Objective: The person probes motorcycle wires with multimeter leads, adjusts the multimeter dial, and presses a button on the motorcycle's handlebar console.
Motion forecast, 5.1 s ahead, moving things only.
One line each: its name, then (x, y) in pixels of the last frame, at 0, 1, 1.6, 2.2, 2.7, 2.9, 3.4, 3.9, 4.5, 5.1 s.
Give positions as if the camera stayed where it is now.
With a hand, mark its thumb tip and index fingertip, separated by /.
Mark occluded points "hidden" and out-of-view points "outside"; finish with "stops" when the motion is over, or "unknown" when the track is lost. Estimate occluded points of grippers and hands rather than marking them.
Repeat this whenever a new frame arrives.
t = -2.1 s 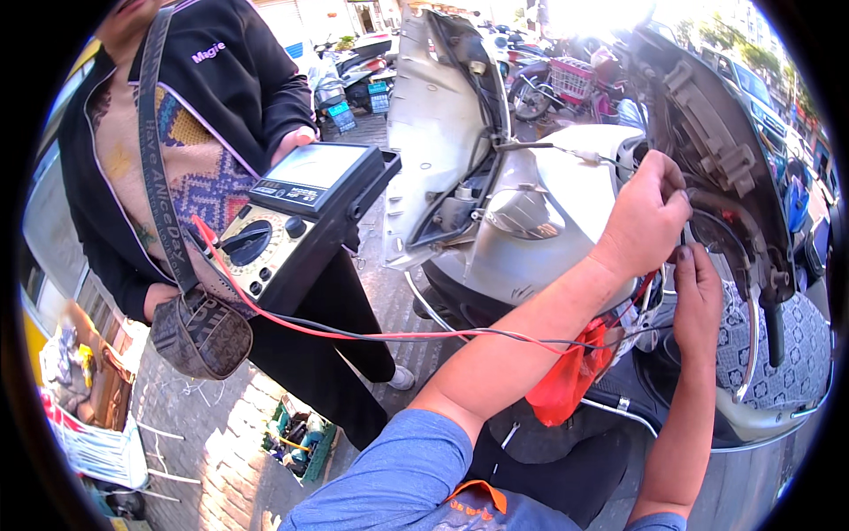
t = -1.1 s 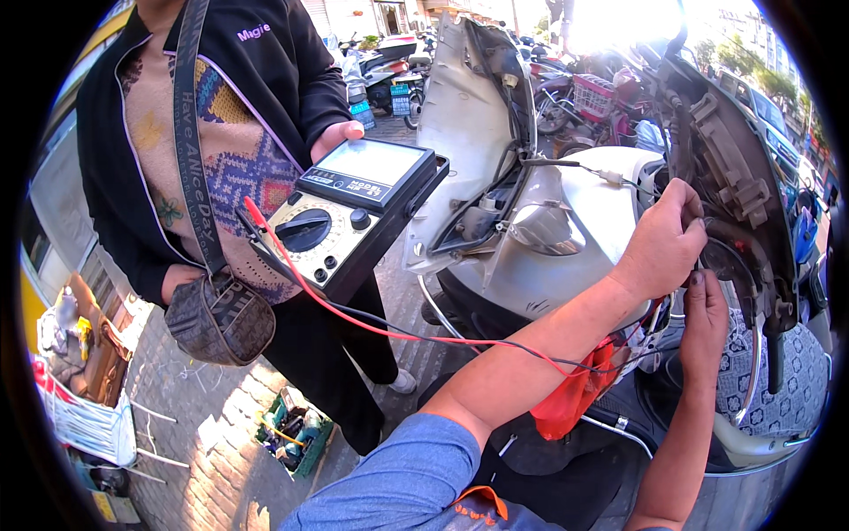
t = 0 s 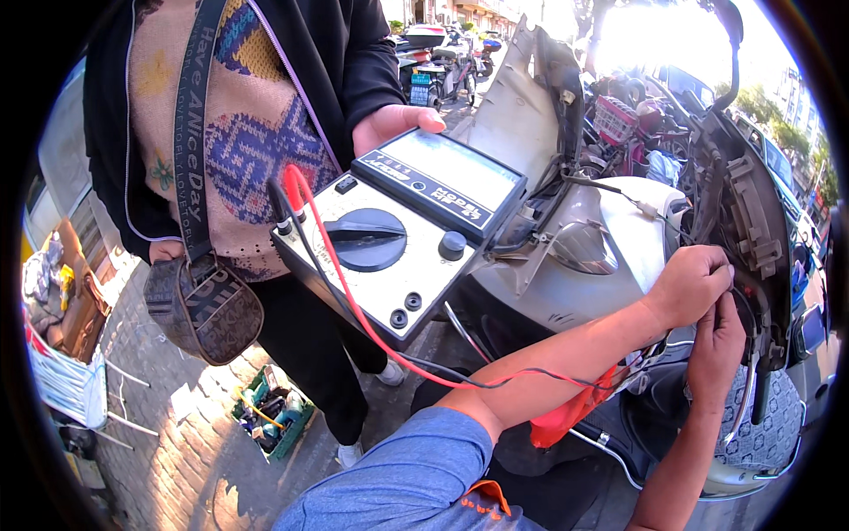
analog multimeter: (398, 226) (354, 242) (384, 224) (435, 232) (467, 225) (473, 223) (466, 226) (453, 227) (464, 226) (464, 226)
black test probe: hidden hidden hidden (748, 303) hidden hidden hidden hidden (700, 327) (721, 303)
left hand: (728, 270)/(722, 277) (741, 277)/(734, 296) (734, 267)/(728, 287) (740, 271)/(736, 281) (739, 265)/(734, 282) (738, 263)/(733, 283) (738, 264)/(731, 286) (738, 263)/(731, 285) (737, 261)/(734, 282) (725, 236)/(731, 257)
right hand: (711, 296)/(709, 294) (397, 234)/(411, 215) (463, 285)/(496, 250) (453, 288)/(476, 242) (491, 279)/(527, 225) (492, 286)/(546, 209) (486, 289)/(490, 261) (462, 281)/(472, 263) (634, 348)/(649, 328) (708, 328)/(724, 316)

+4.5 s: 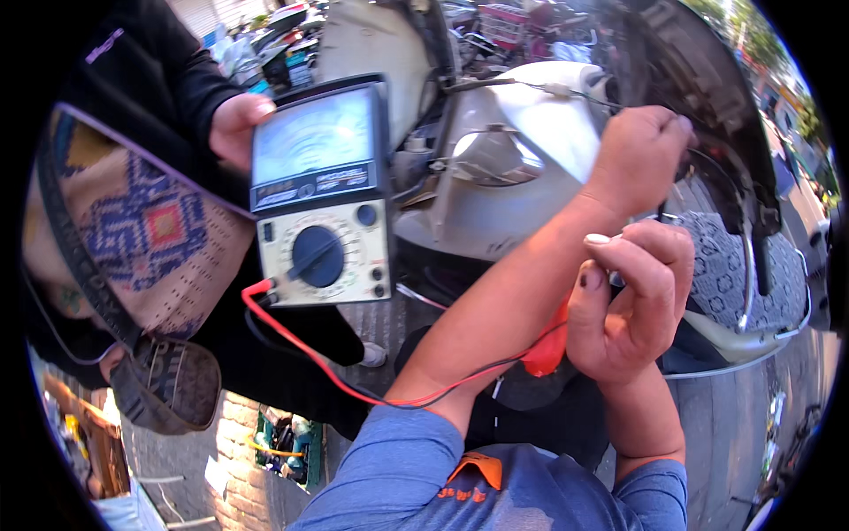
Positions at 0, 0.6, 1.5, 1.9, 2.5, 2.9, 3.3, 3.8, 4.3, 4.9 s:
red test probe: hidden (646, 181) (638, 209) hidden hidden hidden hidden hidden hidden (634, 180)
black test probe: (662, 206) (677, 173) (674, 190) (675, 186) (692, 180) (691, 165) (681, 173) (671, 183) (661, 191) (687, 189)
left hand: (682, 121)/(684, 146) (657, 97)/(672, 120) (658, 103)/(671, 121) (659, 100)/(670, 118) (673, 99)/(669, 119) (675, 92)/(678, 132) (673, 102)/(679, 141) (675, 101)/(678, 139) (666, 88)/(682, 133) (652, 105)/(662, 108)
right hand: (586, 261)/(594, 234) (672, 205)/(686, 186) (681, 209)/(680, 194) (684, 205)/(681, 191) (694, 211)/(695, 195) (676, 174)/(692, 154) (354, 251)/(324, 235) (348, 263)/(342, 249) (659, 204)/(671, 187) (691, 215)/(692, 188)

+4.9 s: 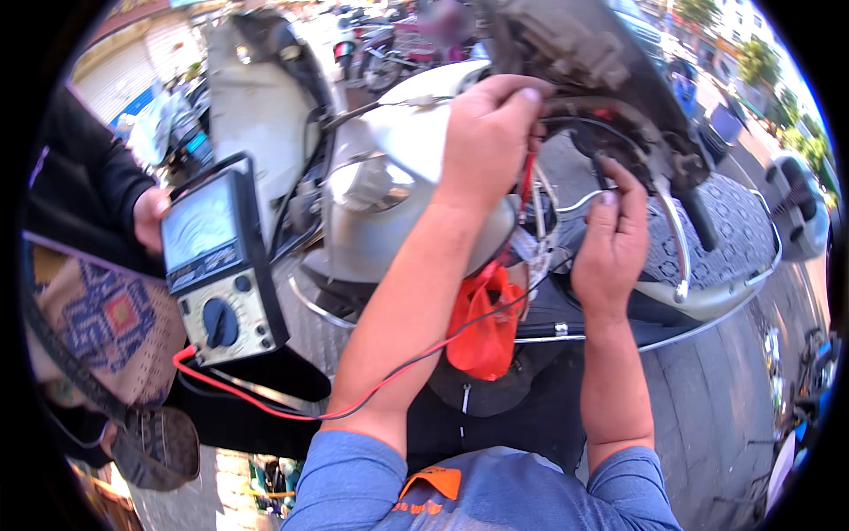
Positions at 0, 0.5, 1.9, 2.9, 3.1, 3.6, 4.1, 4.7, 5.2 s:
red test probe: (528, 175) (534, 161) (537, 196) (542, 169) (552, 192) hidden hidden hidden hidden
black test probe: (596, 170) (576, 162) (590, 162) (577, 165) (594, 172) stops
left hand: (533, 92)/(549, 91) (530, 94)/(548, 84) (537, 92)/(550, 86) (527, 94)/(543, 83) (549, 98)/(562, 93) stops

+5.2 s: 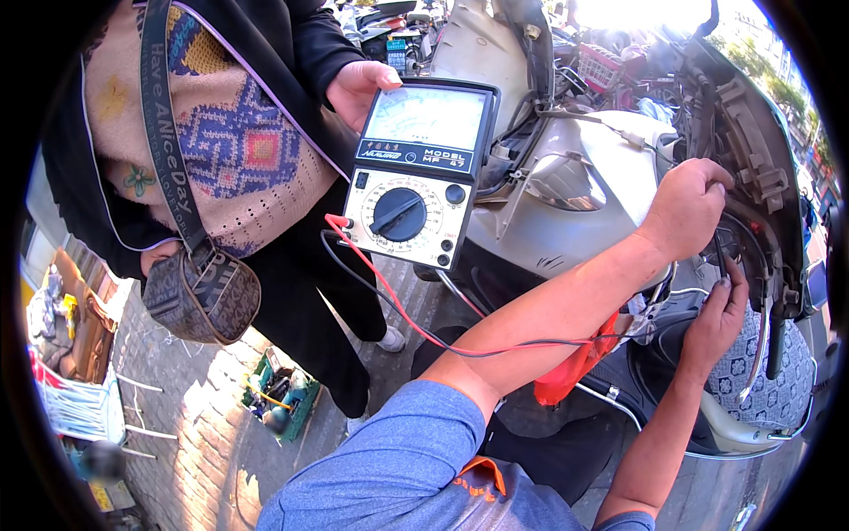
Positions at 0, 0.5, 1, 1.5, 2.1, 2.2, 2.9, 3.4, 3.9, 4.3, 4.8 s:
black test probe: (720, 256) (720, 255) (725, 266) (726, 261) (715, 234) (715, 233) (714, 259) stops
right hand: (725, 282)/(724, 260) (725, 281)/(724, 260) (730, 289)/(732, 267) (730, 285)/(735, 260) (712, 268)/(722, 247) (710, 267)/(721, 247) (752, 349)/(808, 301) (776, 337)/(789, 334) (773, 338)/(786, 323) (769, 343)/(785, 323) (750, 372)/(795, 331)

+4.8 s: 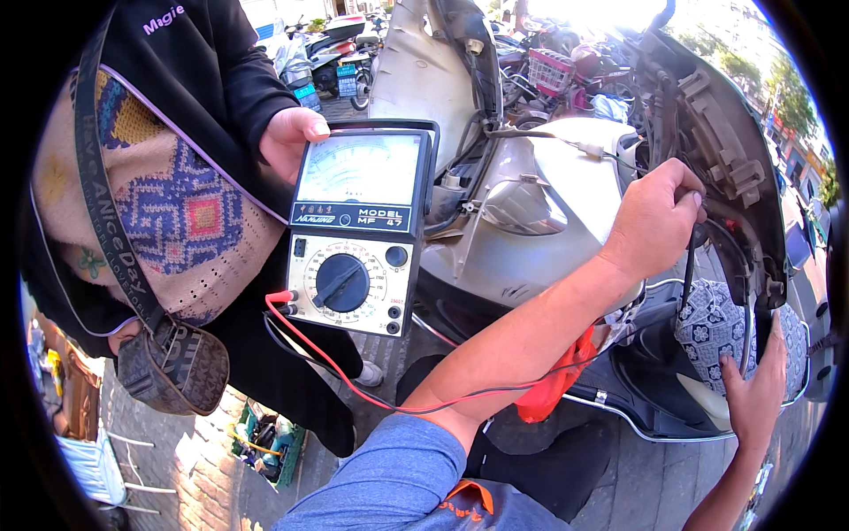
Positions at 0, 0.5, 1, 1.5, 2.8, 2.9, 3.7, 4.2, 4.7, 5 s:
red test probe: hidden hidden hidden hidden (661, 256) (672, 252) (671, 262) (666, 296) (655, 280) (647, 279)
black test probe: (688, 272) (690, 270) (688, 269) (683, 259) (690, 254) (691, 254) (681, 264) (693, 269) (684, 251) (672, 262)
left hand: (692, 196)/(694, 194) (694, 198)/(696, 199) (693, 199)/(695, 197) (691, 198)/(692, 194) (677, 184)/(676, 180) (682, 183)/(683, 179) (686, 204)/(690, 201) (685, 215)/(683, 206) (693, 209)/(685, 214) (691, 213)/(683, 217)
right hand: (738, 363)/(782, 314) (748, 357)/(785, 314) (762, 332)/(778, 301) (752, 332)/(766, 303) (676, 274)/(681, 253) (686, 283)/(698, 259) (665, 266)/(651, 258) (676, 274)/(652, 279) (668, 253)/(647, 267) (654, 263)/(634, 278)

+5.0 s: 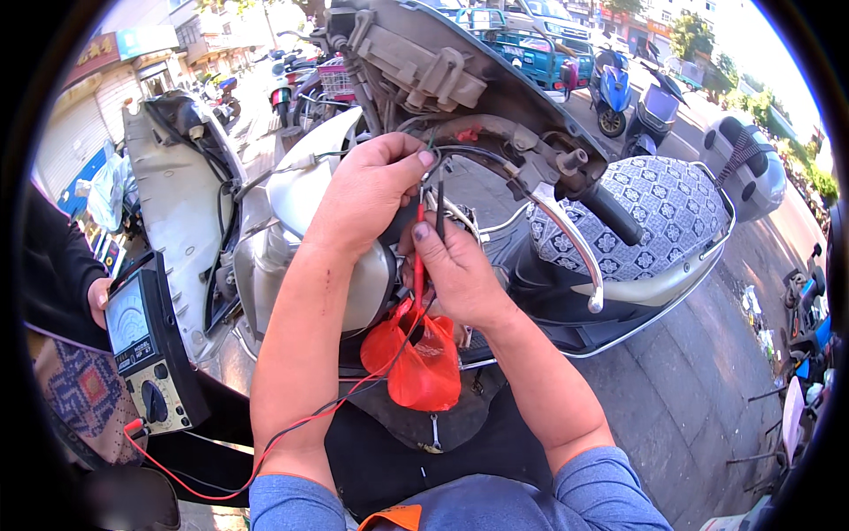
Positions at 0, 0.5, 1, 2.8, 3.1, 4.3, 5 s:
red test probe: (419, 246) (561, 192) (451, 186) (428, 112) (413, 121) stops
black test probe: (440, 212) (574, 212) (439, 195) (422, 120) (413, 128) stops
left hand: (431, 154)/(432, 160) (417, 142)/(420, 149) (395, 133)/(389, 133) (406, 150)/(414, 125) (408, 145)/(410, 122) stops
right hand: (416, 226)/(406, 252) (546, 207)/(530, 171) (423, 196)/(422, 174) (421, 142)/(426, 126) (429, 139)/(430, 128) (433, 133)/(438, 128) (430, 135)/(438, 131)

